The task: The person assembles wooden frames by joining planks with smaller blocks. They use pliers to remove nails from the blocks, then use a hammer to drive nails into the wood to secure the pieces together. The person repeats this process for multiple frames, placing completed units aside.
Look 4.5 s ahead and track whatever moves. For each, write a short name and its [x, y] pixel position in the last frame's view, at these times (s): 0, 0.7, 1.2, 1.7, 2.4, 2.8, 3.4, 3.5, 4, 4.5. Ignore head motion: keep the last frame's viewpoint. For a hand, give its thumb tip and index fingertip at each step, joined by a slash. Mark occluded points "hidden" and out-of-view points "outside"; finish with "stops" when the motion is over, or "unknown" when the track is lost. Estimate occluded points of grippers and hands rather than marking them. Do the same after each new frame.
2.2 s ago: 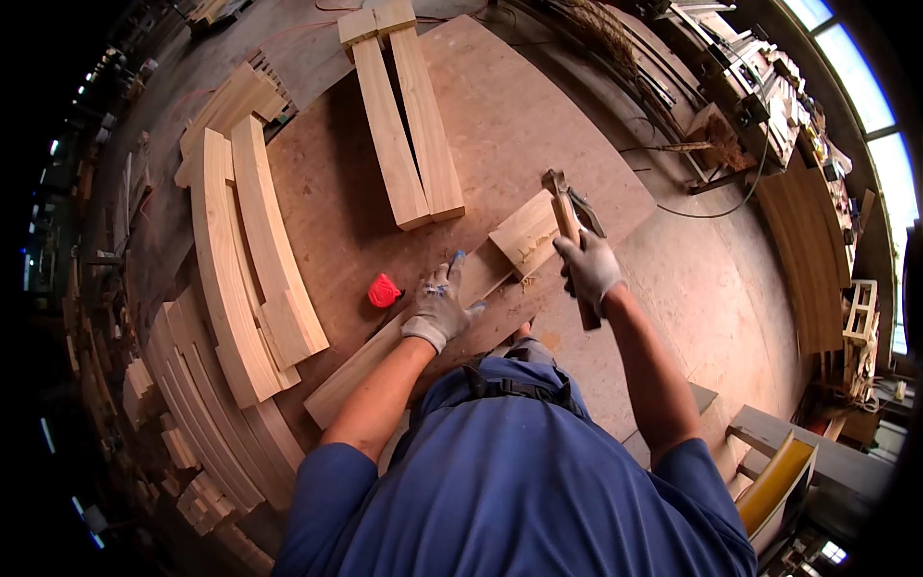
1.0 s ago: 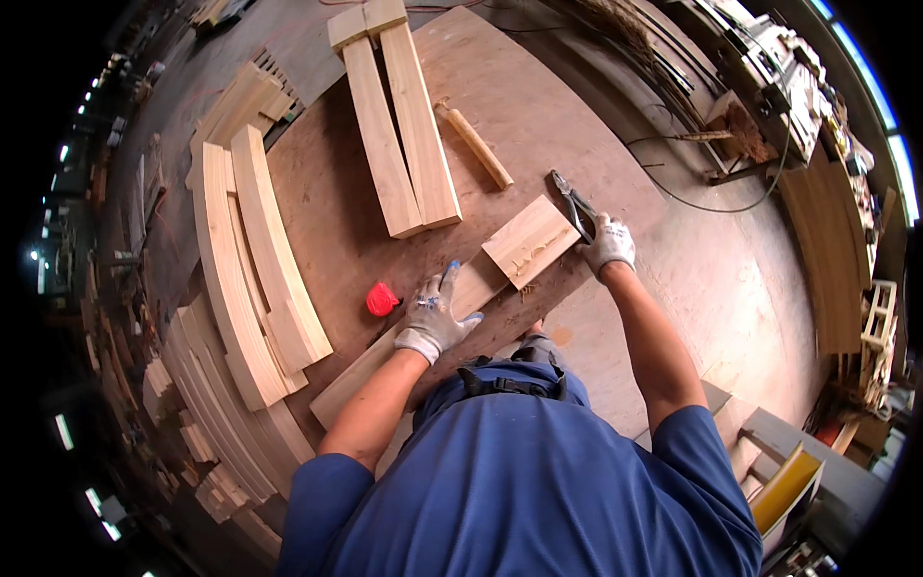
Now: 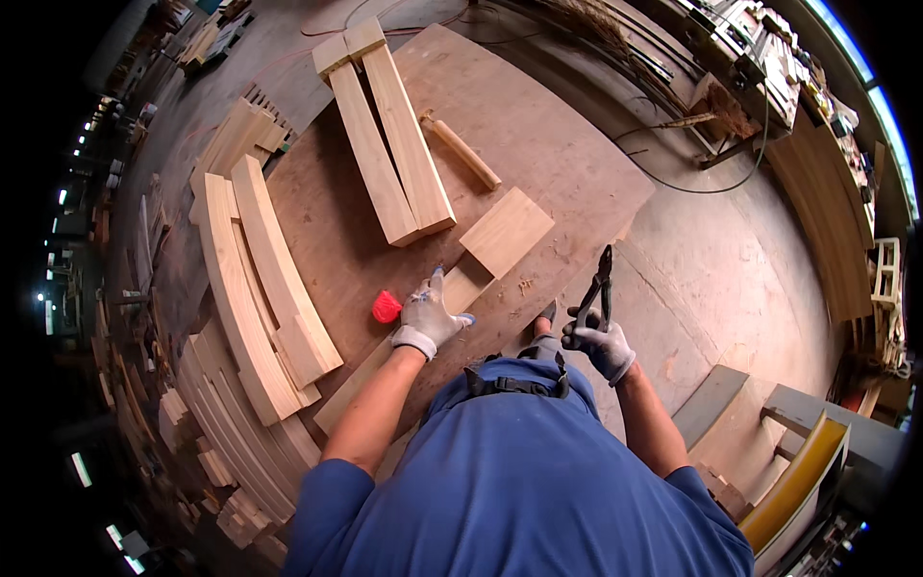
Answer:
black pliers: [598, 291] [576, 305] [567, 301] [555, 319] [492, 299] [470, 292] [418, 318] [411, 322] [450, 313] [505, 289]
curved wooden plank with end block: [441, 303] [453, 308] [452, 304] [462, 313] [477, 293] [479, 296] [473, 307] [470, 308] stops
left hand: [472, 321]/[435, 269] [467, 310]/[452, 274] [470, 298]/[454, 271] [478, 306]/[456, 280] [499, 294]/[467, 247] [501, 293]/[470, 248] [493, 309]/[463, 262] stops
right hand: [578, 323]/[572, 314] [571, 331]/[562, 330] [566, 328]/[559, 327] [561, 344]/[558, 343] [529, 318]/[521, 326] [521, 305]/[505, 322] [513, 287]/[499, 305] [514, 284]/[502, 303] [559, 274]/[553, 306] [602, 276]/[607, 302]

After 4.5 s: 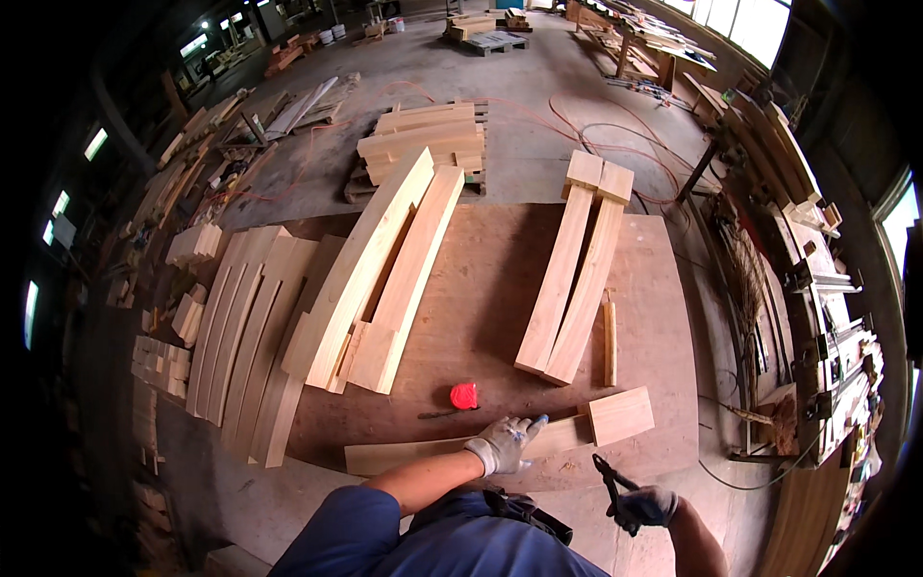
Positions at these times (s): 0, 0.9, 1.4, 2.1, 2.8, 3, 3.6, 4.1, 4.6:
black pliers: [611, 485] [588, 495] [565, 462] [566, 450] [588, 474] [600, 477] [571, 460] [574, 454] [588, 463]
right hand: [622, 498]/[608, 515] [573, 508]/[557, 506] [550, 474]/[534, 476] [558, 449]/[533, 451] [597, 484]/[582, 505] [605, 492]/[595, 511] [563, 466]/[542, 471] [570, 451]/[544, 455] [587, 466]/[566, 482]

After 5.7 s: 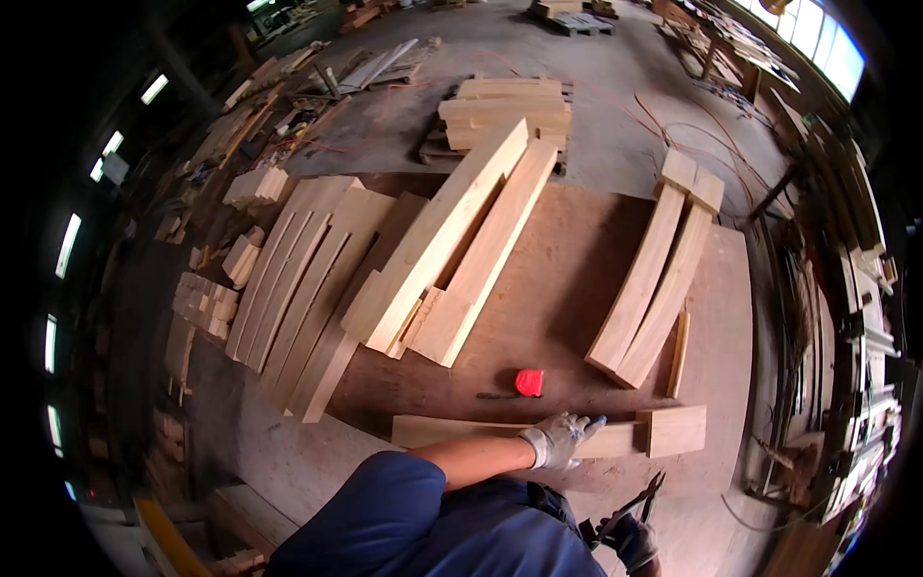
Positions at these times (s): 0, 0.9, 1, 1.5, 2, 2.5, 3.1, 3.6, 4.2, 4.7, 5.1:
black pliers: [642, 501] [642, 478] [639, 471] [618, 452] [604, 438] [623, 452] [648, 477] [627, 510] [577, 570] [585, 572] outside
curved wooden plank with end block: [561, 440] [566, 440] [567, 439] [566, 438] [565, 440] [564, 439] [566, 439] [569, 439] [541, 474] [592, 472] [590, 420]
left hand: [578, 460]/[599, 414] [574, 458]/[595, 414] [574, 458]/[595, 415] [568, 458]/[594, 415] [547, 463]/[568, 416] [548, 463]/[566, 417] [547, 464]/[566, 417] [553, 461]/[573, 413] [570, 474]/[578, 467] [595, 502]/[632, 472] [584, 436]/[619, 431]
right hand: [633, 516]/[613, 518] [626, 488]/[606, 483] [621, 486]/[599, 481] [606, 458]/[586, 458] [603, 431]/[585, 427] [617, 453]/[594, 458] [653, 485]/[638, 508] [618, 517]/[602, 522] [570, 567]/[566, 573] [579, 568]/[578, 573] outside

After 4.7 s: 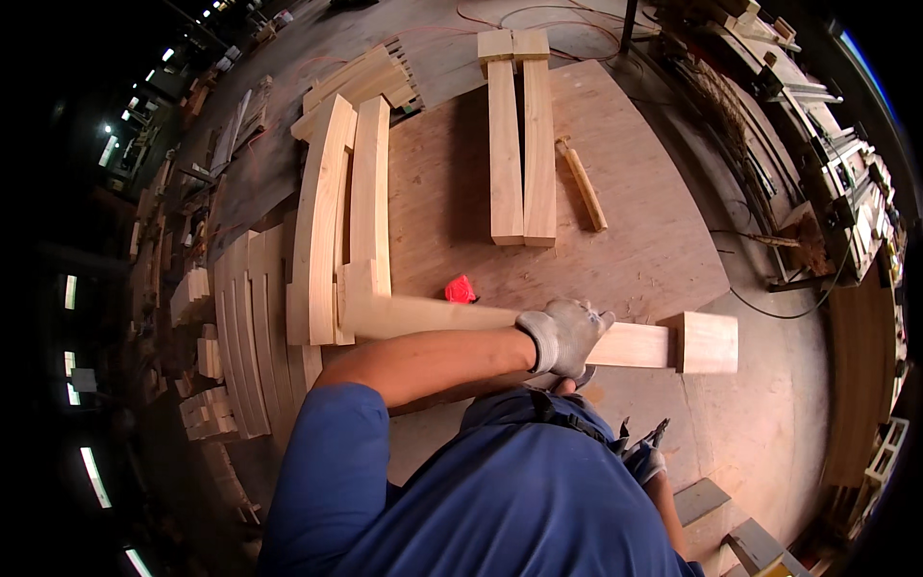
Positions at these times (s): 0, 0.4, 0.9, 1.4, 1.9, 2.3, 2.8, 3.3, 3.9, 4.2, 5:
black pliers: [648, 443] [637, 467] [640, 442] [634, 415] [622, 414] [625, 408] [628, 408] [582, 409] [601, 409] [615, 407] [637, 398]
curved wooden plank with end block: [555, 336] [532, 292] [505, 273] [524, 282] stops
left hand: [577, 363]/[600, 317] [535, 309]/[569, 288] [497, 271]/[520, 262] [565, 300]/[567, 284] [566, 283]/[548, 281] stops
right hand: [640, 442]/[641, 448] [629, 461]/[630, 470] [631, 446]/[620, 452] [619, 438]/[625, 439] [621, 435]/[625, 436] [628, 429]/[631, 428] [625, 430]/[626, 436] [578, 416]/[556, 413] [585, 422]/[578, 422] [607, 426]/[611, 422] [647, 421]/[646, 419]

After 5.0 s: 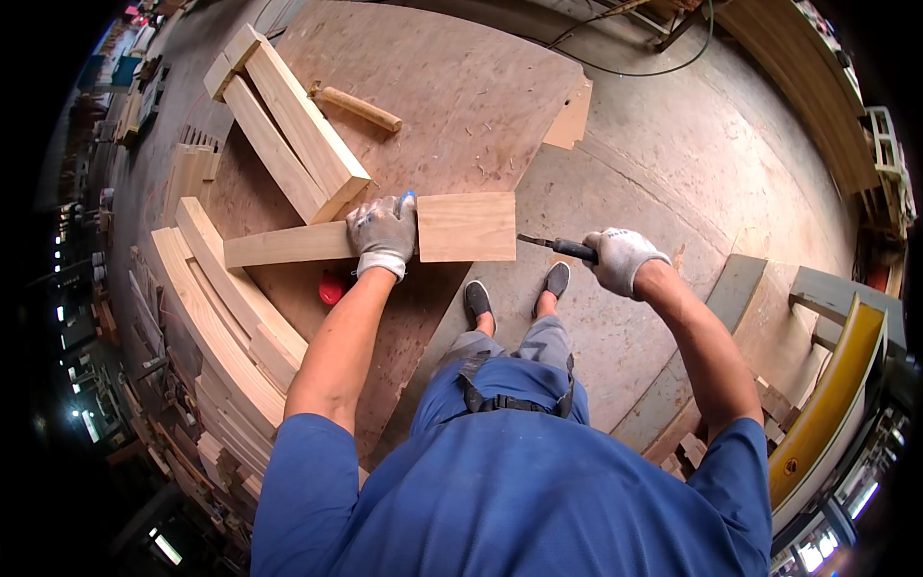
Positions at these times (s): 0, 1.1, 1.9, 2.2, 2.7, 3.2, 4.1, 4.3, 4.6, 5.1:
black pliers: [565, 248] [515, 291] [561, 240] [562, 232] [538, 266] [531, 268] [488, 133] [484, 122] [466, 113] [430, 139]
curved wooden plank with end block: [371, 237] [371, 239] [371, 236] [370, 238] [371, 237] [370, 238] [350, 228] [350, 229] [345, 231] [339, 233]
left hand: [409, 199]/[397, 211] [408, 199]/[395, 211] [410, 199]/[397, 211] [410, 200]/[398, 211] [409, 200]/[396, 212] [413, 203]/[400, 214] [435, 188]/[425, 195] [434, 185]/[426, 193] [426, 190]/[423, 199] [428, 201]/[415, 192]
right hand: [594, 264]/[594, 261] [511, 300]/[484, 310] [576, 267]/[584, 263] [586, 254]/[593, 251] [541, 278]/[532, 297] [537, 287]/[513, 299] [513, 145]/[524, 147] [509, 135]/[519, 129] [492, 131]/[503, 110] [500, 228]/[472, 168]

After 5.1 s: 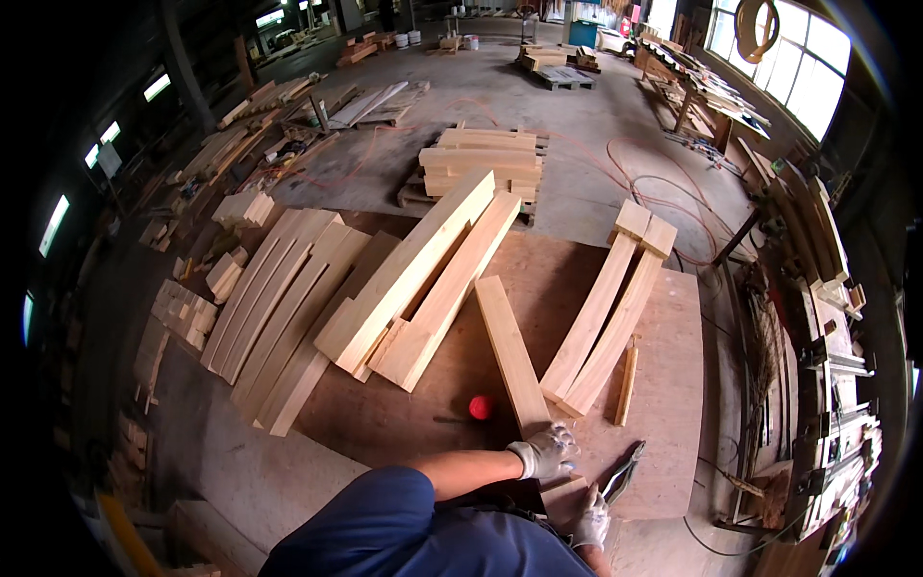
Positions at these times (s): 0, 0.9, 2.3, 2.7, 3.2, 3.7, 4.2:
curved wooden plank with end block: [528, 400] [568, 432] [516, 349] [518, 344] [520, 348] [550, 310] [559, 300]
left hand: [570, 466]/[573, 452] [566, 449]/[590, 428] [536, 344]/[508, 322] [506, 421]/[479, 371] [482, 475]/[455, 432] [514, 405]/[493, 363] [525, 402]/[503, 354]
right hand: [560, 516]/[598, 483] [669, 535]/[702, 480] [548, 524]/[575, 497] stops

